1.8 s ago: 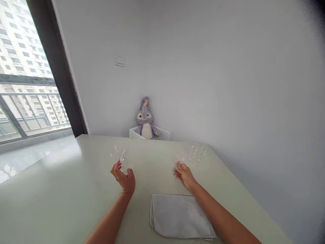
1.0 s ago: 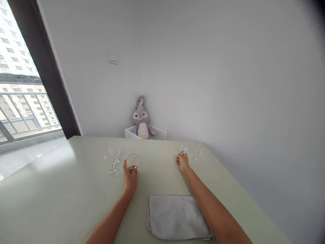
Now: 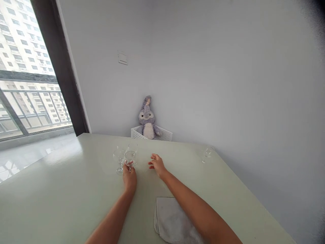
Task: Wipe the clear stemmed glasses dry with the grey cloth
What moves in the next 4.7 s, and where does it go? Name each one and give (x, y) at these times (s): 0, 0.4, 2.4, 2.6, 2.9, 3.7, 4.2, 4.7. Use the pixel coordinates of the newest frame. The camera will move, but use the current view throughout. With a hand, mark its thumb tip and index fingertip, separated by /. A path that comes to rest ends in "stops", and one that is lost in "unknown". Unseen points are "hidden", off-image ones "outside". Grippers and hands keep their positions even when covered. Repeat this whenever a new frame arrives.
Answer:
grey cloth: (173, 220) (173, 220) (158, 161) (192, 154) (220, 166) (153, 191) (166, 217) (180, 179)
clear stemmed glass: (206, 155) (207, 157) (118, 172) (118, 172) (118, 172) (118, 172) (119, 171) (158, 166)
right hand: (152, 161)/(152, 155) (206, 162)/(209, 160) (162, 164)/(160, 159) (191, 153)/(190, 150) (214, 161)/(214, 159) (154, 200)/(148, 190) (170, 224)/(168, 226) (192, 170)/(187, 168)

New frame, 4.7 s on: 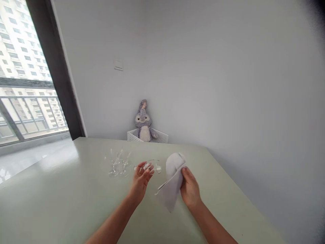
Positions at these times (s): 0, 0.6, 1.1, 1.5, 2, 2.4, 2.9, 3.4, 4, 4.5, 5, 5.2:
grey cloth: (173, 180) (167, 189) (163, 194) (162, 197) (163, 189) (172, 189) (184, 168) (173, 177) (166, 166) (163, 175) (157, 177) (155, 189)
clear stemmed glass: (150, 167) (161, 174) (160, 179) (159, 178) (161, 176) (166, 175) (159, 169) (169, 183) (163, 173) (161, 174) (155, 172) (150, 166)
left hand: (148, 169)/(146, 164) (162, 180)/(161, 170) (157, 173)/(160, 171) (157, 172)/(160, 168) (159, 174)/(161, 166) (156, 177)/(158, 173) (156, 177)/(152, 185) (161, 187)/(162, 191) (161, 184)/(163, 178) (155, 171)/(155, 164) (157, 174)/(156, 169) (154, 171)/(150, 165)
right hand: (181, 170)/(176, 168) (167, 178)/(161, 177) (160, 188)/(160, 189) (160, 189)/(158, 187) (161, 187)/(159, 183) (168, 182)/(168, 185) (183, 170)/(181, 164) (173, 173)/(170, 174) (167, 176)/(161, 174) (168, 178)/(160, 181) (162, 185)/(159, 189) (163, 189)/(155, 186)

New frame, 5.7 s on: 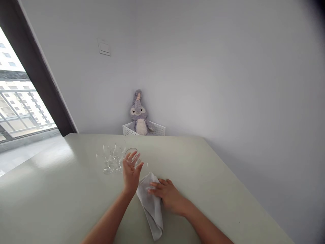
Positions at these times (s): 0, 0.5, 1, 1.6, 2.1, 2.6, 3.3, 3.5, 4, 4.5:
grey cloth: (151, 203) (151, 203) (151, 203) (151, 203) (151, 203) (151, 200) (165, 170) (160, 171) (162, 183) (161, 185)
clear stemmed glass: (133, 159) (169, 161) (190, 145) (196, 146) stops
clear stemmed glass: (117, 159) (117, 159) (117, 159) (117, 159) (117, 159) (117, 158) (151, 159) (154, 165) (159, 168) (159, 169)
left hand: (142, 163)/(133, 155) (159, 178)/(155, 163) (152, 173)/(152, 165) (134, 165)/(130, 162) (117, 161)/(116, 165) (114, 160)/(118, 161) (145, 158)/(144, 157) (154, 166)/(152, 162) (158, 171)/(159, 161) (158, 171)/(160, 161)
right hand: (162, 193)/(150, 189) (167, 166)/(165, 165) (188, 150)/(189, 151) (195, 158)/(197, 156) (163, 173)/(162, 177) (158, 175)/(160, 176) (171, 165)/(167, 159) (157, 177)/(154, 170) (165, 173)/(161, 177) (163, 175)/(160, 178)

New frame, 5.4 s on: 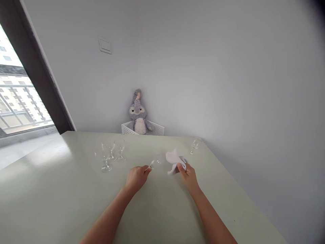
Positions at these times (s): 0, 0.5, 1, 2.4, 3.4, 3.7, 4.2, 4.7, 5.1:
grey cloth: (175, 161) (155, 160) (159, 159) (150, 202) (150, 202) (150, 202) (152, 190) (148, 178) (155, 176)
clear stemmed glass: (156, 162) (156, 164) (157, 161) (158, 162) (185, 148) stops
clear stemmed glass: (120, 151) (120, 151) (120, 151) (120, 151) (120, 151) (120, 151) (122, 150) (143, 164) (151, 165)
left hand: (149, 169)/(147, 175) (154, 174)/(155, 175) (150, 171)/(152, 160) (156, 172)/(150, 157) (132, 159)/(128, 157) (116, 153)/(116, 155) (117, 150)/(123, 151) (143, 163)/(143, 161) (152, 170)/(151, 158)
right hand: (178, 165)/(174, 166) (159, 165)/(157, 165) (163, 160)/(160, 161) (157, 168)/(154, 167) (185, 157)/(184, 155) (155, 187)/(152, 184) (153, 185)/(154, 190) (153, 168)/(149, 168) (161, 167)/(157, 170)

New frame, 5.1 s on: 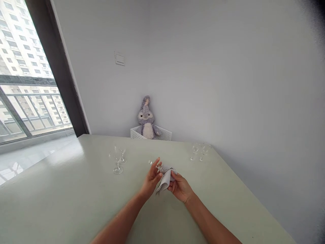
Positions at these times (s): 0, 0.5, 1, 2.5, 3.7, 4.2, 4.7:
grey cloth: (165, 180) (165, 181) (167, 180) (161, 181) (174, 187) (163, 192) (156, 203)
clear stemmed glass: (161, 169) (161, 171) (163, 170) (162, 180) (170, 167) (165, 166) (142, 152)
left hand: (162, 174)/(161, 162) (162, 174)/(164, 165) (163, 176)/(164, 165) (156, 182)/(157, 183) (162, 177)/(162, 184) (161, 176)/(163, 181) (142, 163)/(141, 164)
right hand: (170, 171)/(166, 174) (169, 175)/(165, 180) (171, 173)/(167, 177) (166, 181)/(162, 171) (184, 167)/(181, 173) (163, 183)/(158, 181) (156, 192)/(155, 187)

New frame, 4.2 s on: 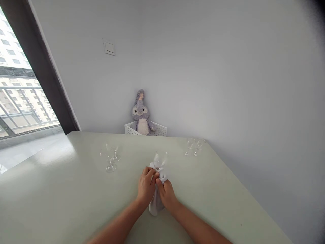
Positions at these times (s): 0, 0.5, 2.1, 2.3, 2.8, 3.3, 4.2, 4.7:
grey cloth: (157, 190) (150, 202) (150, 202) (150, 202) (140, 202) (139, 198) (159, 183) (160, 182)
clear stemmed glass: (159, 163) (135, 149) (181, 148) stops
clear stemmed glass: (108, 159) (108, 159) (108, 159) (108, 159) (108, 159) (106, 159) (153, 167) (156, 168)
left hand: (156, 173)/(158, 177) (135, 160)/(135, 161) (143, 166)/(139, 159) (112, 164)/(108, 162) (101, 166)/(107, 164) (101, 164)/(106, 164) (148, 166)/(151, 162) (158, 174)/(159, 163)
right hand: (158, 180)/(153, 178) (151, 189)/(150, 184) (179, 160)/(178, 158) (169, 169)/(166, 167) (139, 209)/(149, 202) (142, 206)/(142, 209) (158, 181)/(157, 167) (166, 170)/(160, 175)

